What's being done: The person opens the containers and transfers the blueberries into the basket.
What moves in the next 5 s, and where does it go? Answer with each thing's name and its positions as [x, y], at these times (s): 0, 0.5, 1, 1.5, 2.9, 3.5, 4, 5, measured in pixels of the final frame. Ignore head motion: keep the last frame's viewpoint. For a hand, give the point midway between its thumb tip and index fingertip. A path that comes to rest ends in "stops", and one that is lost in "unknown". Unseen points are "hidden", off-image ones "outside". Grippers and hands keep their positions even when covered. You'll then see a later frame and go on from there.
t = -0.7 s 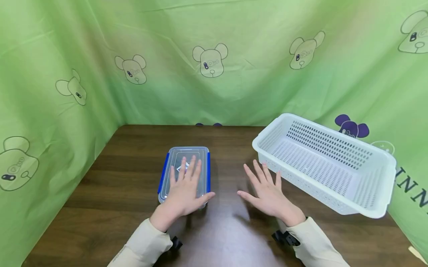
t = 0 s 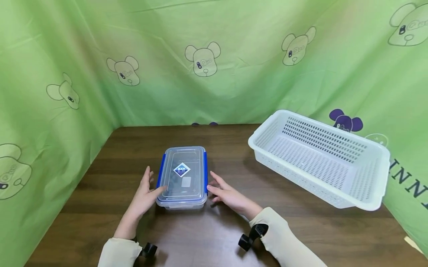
left hand: [168, 177] [172, 181] [175, 183] stops

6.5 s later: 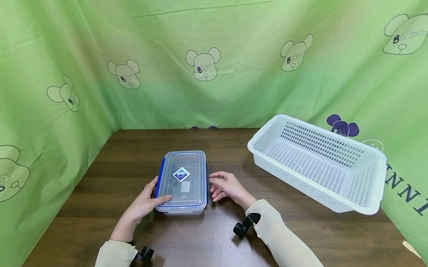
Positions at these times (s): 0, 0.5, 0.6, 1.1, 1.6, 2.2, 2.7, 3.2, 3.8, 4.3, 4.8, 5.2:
left hand: [175, 186] [172, 181] [171, 182] [171, 178] [172, 177] [176, 174] [171, 177] [173, 185] [171, 183] [170, 185] [172, 185] [172, 181]

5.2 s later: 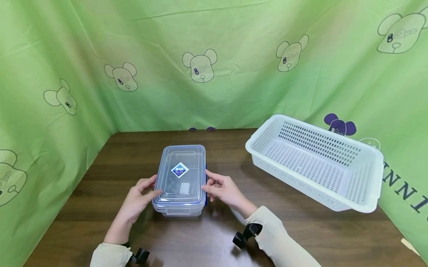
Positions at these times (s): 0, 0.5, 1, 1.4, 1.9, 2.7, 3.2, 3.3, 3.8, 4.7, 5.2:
clear plastic lid with diamond label: [181, 174] [163, 175] [132, 187] [120, 199] [118, 213] [123, 219] stops
left hand: [170, 183] [151, 185] [120, 199] [105, 213] unknown
right hand: [214, 179] [199, 180] [169, 192] [155, 211] [151, 231] [156, 237] [168, 225] [171, 219] [186, 190] [189, 174] [193, 177]

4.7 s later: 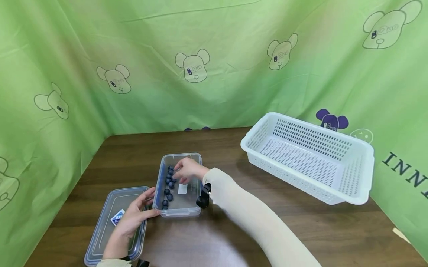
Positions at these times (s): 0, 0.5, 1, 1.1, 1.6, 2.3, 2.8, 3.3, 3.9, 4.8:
blueberry: [175, 180] hidden hidden hidden hidden [181, 184] [179, 179] [191, 164] [218, 143] [277, 131]
right hand: [186, 175] [189, 178] [193, 181] [192, 181] [190, 183] [190, 183] [191, 177] [202, 163] [230, 142] [288, 131]

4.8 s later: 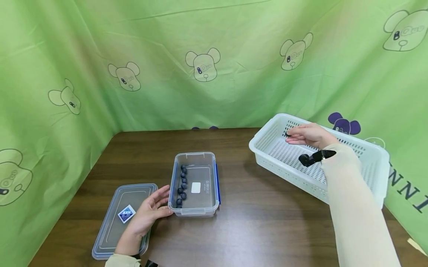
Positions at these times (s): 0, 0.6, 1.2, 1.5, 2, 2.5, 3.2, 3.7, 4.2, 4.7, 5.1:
blueberry: [288, 133] [300, 157] [302, 165] stops
right hand: [299, 133] [309, 157] [311, 165] [311, 156] [306, 139] [277, 127] [222, 147] [200, 163] [198, 167] [198, 169] [197, 174]

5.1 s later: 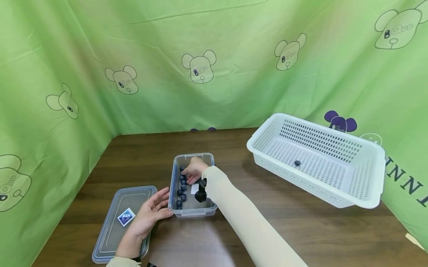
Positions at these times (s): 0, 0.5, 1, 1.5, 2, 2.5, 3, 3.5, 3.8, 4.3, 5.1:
blueberry: [184, 172] [184, 173] [183, 174] [185, 165] [197, 155] [218, 142] [252, 131] [286, 131] [295, 139] [303, 157] [306, 164]
right hand: [195, 175] [194, 175] [195, 174] [198, 166] [208, 155] [230, 143] [263, 131] [298, 132] [307, 139] [314, 157] [318, 160]

